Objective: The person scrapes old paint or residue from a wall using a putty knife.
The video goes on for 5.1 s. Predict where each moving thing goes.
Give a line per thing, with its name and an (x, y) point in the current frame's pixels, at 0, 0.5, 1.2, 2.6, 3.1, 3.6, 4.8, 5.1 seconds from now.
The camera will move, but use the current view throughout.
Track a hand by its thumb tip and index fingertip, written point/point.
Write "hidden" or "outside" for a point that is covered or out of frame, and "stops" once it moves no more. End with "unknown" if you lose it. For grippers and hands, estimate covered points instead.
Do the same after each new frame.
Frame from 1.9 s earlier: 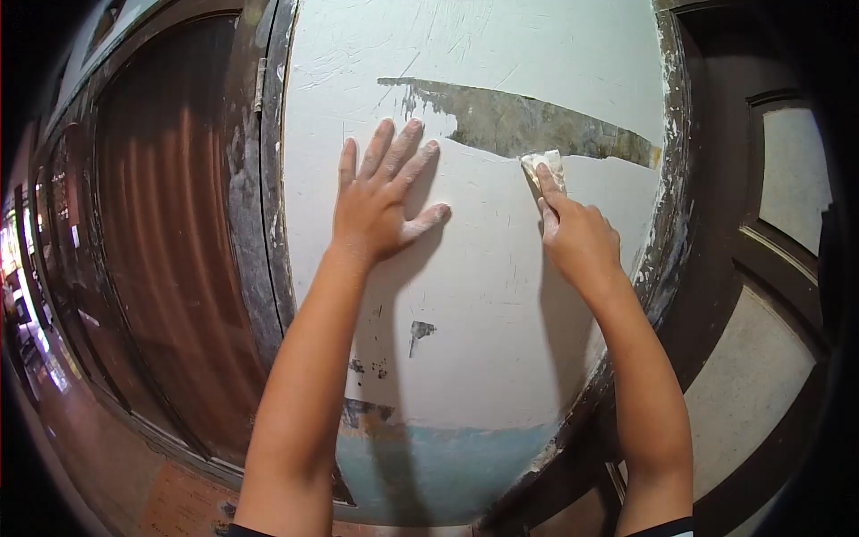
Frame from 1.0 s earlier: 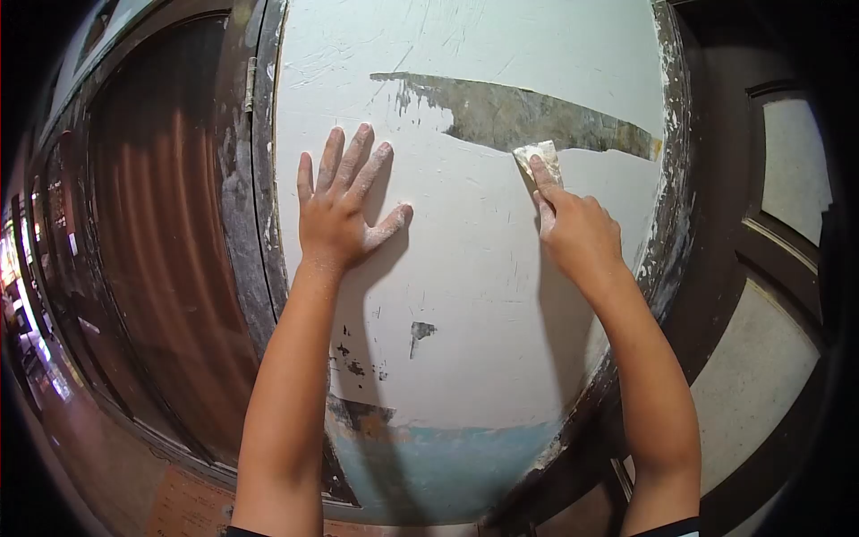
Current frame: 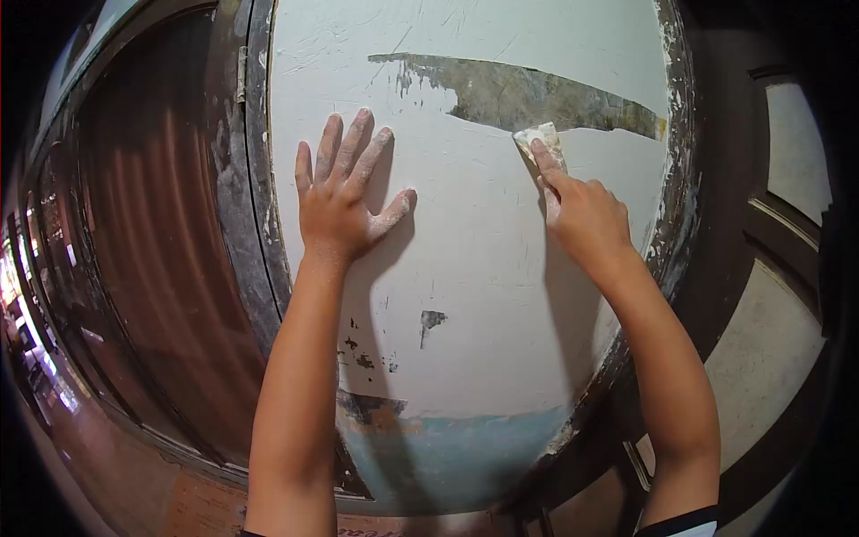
paint-crusted putty knife: (542, 153) (537, 146) (538, 153) (524, 143) (527, 146) (527, 149) (514, 151) (512, 152)
right hand: (547, 189)/(535, 155) (545, 180)/(529, 142) (550, 190)/(530, 149) (535, 182)/(515, 145) (538, 187)/(519, 146) (537, 189)/(518, 148) (529, 199)/(509, 146) (526, 198)/(506, 148)

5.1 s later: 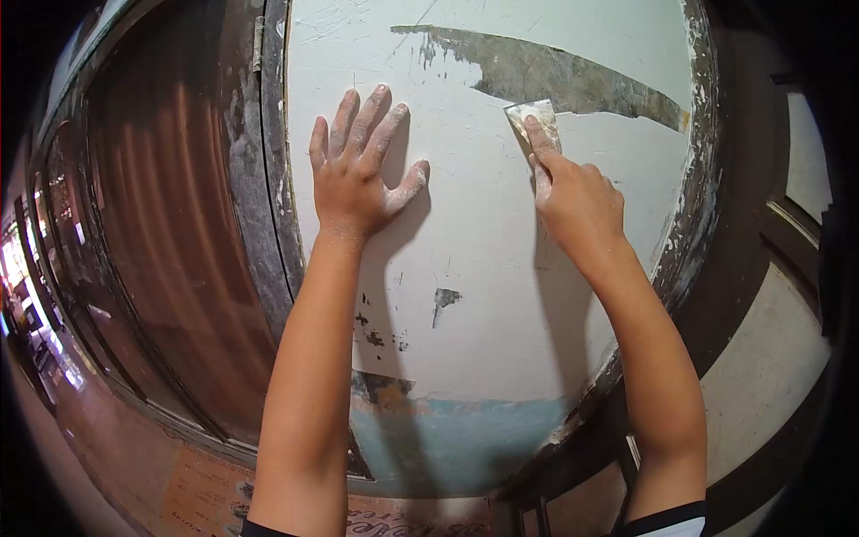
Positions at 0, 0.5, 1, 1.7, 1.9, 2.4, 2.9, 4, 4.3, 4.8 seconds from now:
paint-crusted putty knife: (536, 132) (530, 135) (528, 138) (522, 135) (521, 132) (516, 132) (522, 125) (520, 116) (514, 108) (511, 95)
right hand: (548, 179)/(530, 126) (532, 172)/(527, 131) (525, 175)/(523, 137) (520, 169)/(520, 128) (519, 170)/(517, 128) (509, 169)/(511, 136) (525, 163)/(513, 118) (523, 151)/(513, 115) (513, 141)/(506, 105) (507, 126)/(505, 89)

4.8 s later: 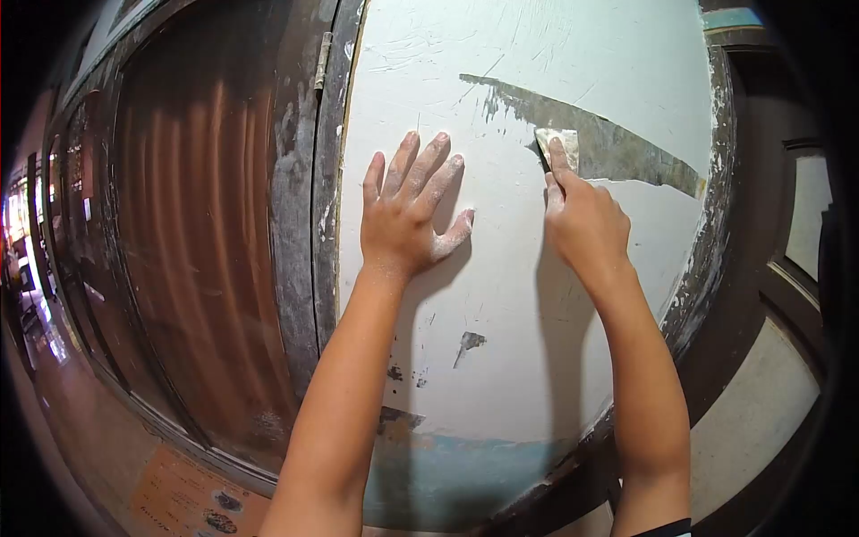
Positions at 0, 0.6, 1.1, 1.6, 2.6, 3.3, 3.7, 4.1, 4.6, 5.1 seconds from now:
paint-crusted putty knife: (558, 157) (559, 170) (555, 154) (554, 154) (556, 170) (551, 147) (547, 142) (554, 162) (555, 165) (548, 147)
right hand: (552, 186)/(553, 150) (551, 204)/(551, 161) (548, 188)/(550, 146) (549, 188)/(547, 143) (554, 206)/(551, 157) (558, 184)/(547, 139) (552, 180)/(541, 136) (559, 201)/(547, 155) (566, 208)/(548, 162) (566, 192)/(544, 139)

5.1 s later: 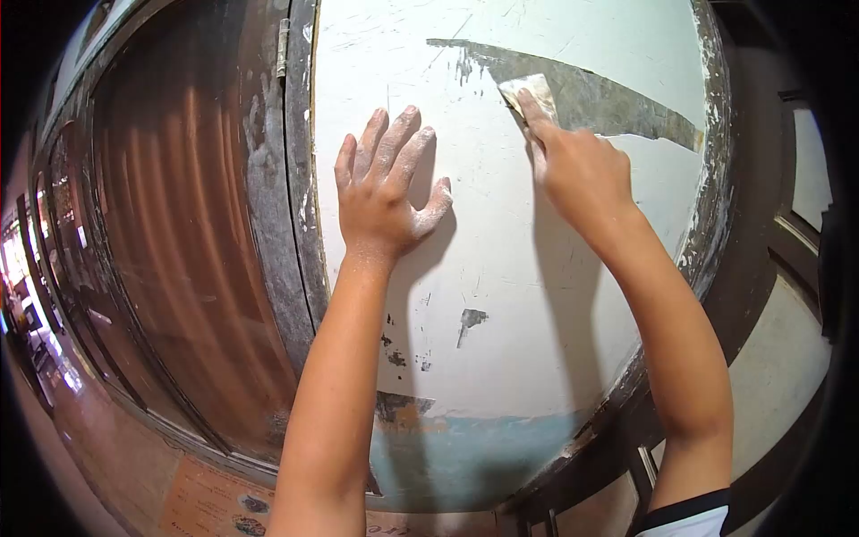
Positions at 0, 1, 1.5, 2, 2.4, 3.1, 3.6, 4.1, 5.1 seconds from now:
paint-crusted putty knife: (532, 106) (524, 94) (512, 83) (490, 66) (489, 68) (488, 73) (483, 68) (484, 76) (469, 82)
left hand: (435, 182)/(431, 133) (436, 184)/(430, 134) (434, 198)/(430, 132) (434, 196)/(430, 131) (435, 198)/(429, 133) (436, 205)/(424, 136) (437, 203)/(426, 135) (436, 205)/(424, 137) (436, 211)/(425, 144)
right hand: (556, 152)/(525, 98) (556, 139)/(519, 90) (540, 125)/(504, 78) (521, 104)/(487, 66) (516, 105)/(482, 61) (495, 110)/(491, 102) (490, 101)/(489, 101) (509, 117)/(475, 70) (477, 127)/(468, 102)

